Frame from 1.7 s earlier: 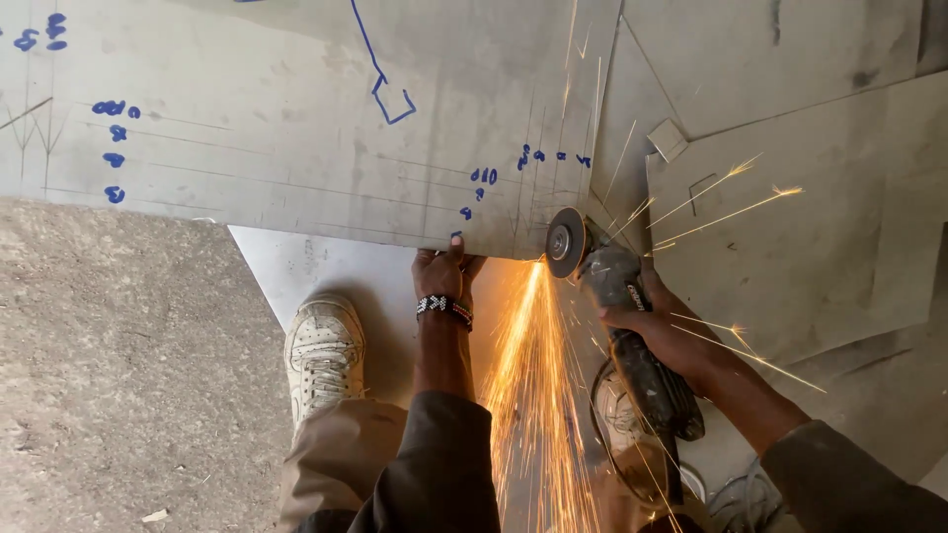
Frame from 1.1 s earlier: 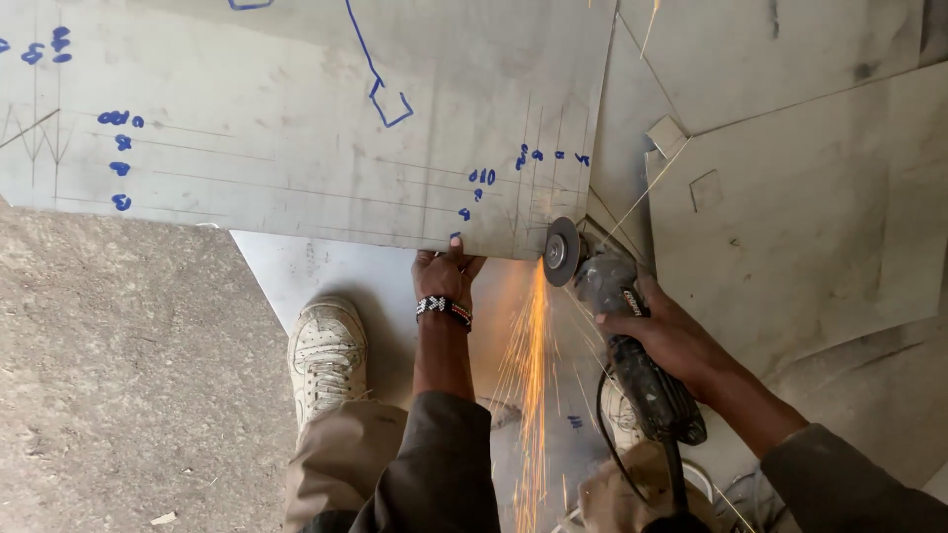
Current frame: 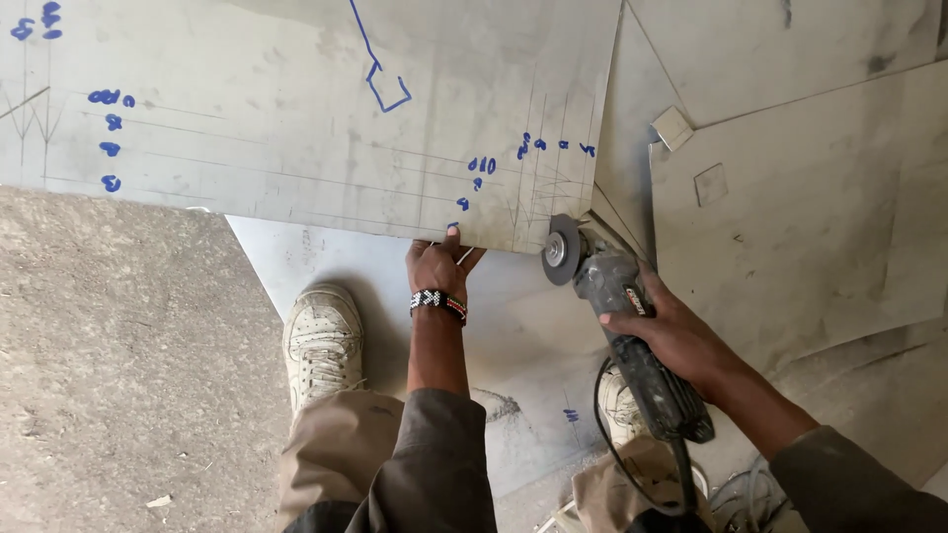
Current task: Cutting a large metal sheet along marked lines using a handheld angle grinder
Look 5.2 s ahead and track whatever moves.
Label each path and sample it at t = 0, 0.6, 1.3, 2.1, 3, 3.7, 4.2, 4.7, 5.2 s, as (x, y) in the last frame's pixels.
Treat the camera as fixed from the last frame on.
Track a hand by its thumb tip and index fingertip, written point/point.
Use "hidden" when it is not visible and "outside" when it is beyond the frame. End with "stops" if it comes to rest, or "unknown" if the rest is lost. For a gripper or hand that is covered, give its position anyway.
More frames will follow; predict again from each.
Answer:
grey and black angle grinder: (628, 323) (693, 294) (626, 310) (611, 306) (614, 307) (608, 290) (593, 275) (586, 266) (606, 303)
large metal sheet with blue markings: (330, 98) (317, 120) (342, 117) (339, 113) (351, 115) (357, 111) stops
left hand: (454, 232)/(445, 226) (362, 243)/(376, 265) (396, 233)/(401, 259) (398, 233)/(405, 241) stops
right hand: (591, 322)/(636, 258) (662, 287)/(676, 194) (600, 326)/(608, 237) (576, 327)/(593, 229) (579, 329)/(593, 231) (573, 308)/(589, 214) (558, 298)/(585, 207) (555, 291)/(577, 195) (572, 332)/(586, 235)

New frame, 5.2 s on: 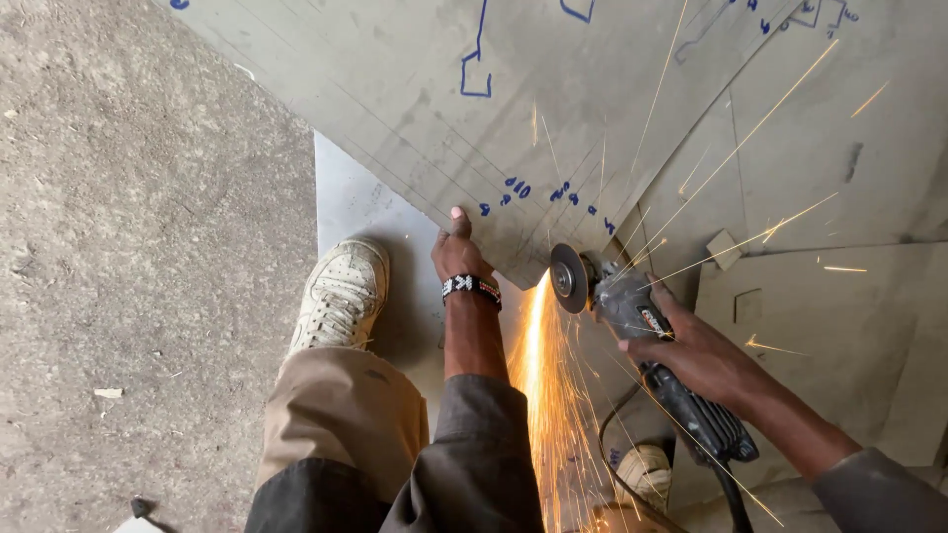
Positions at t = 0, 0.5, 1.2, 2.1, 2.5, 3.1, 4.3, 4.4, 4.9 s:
grey and black angle grinder: (652, 341) (649, 330) (644, 323) (641, 289) (639, 285) (643, 313) (639, 306) (637, 313) (722, 339)
large metal sheet with blue markings: (468, 90) (466, 91) (467, 90) (467, 85) (467, 88) (468, 91) (471, 88) (470, 92) (396, 26)
left hand: (456, 218)/(457, 225) (456, 217)/(461, 224) (455, 215)/(463, 225) (452, 224)/(457, 231) (454, 223)/(459, 231) (456, 221)/(462, 229) (457, 218)/(460, 231) (456, 214)/(450, 233) (262, 150)/(269, 178)
right hand: (616, 353)/(647, 276) (614, 342)/(648, 265) (611, 326)/(649, 250) (607, 295)/(651, 229) (612, 290)/(651, 221) (607, 316)/(649, 244) (611, 311)/(650, 235) (608, 313)/(648, 237) (705, 337)/(737, 262)

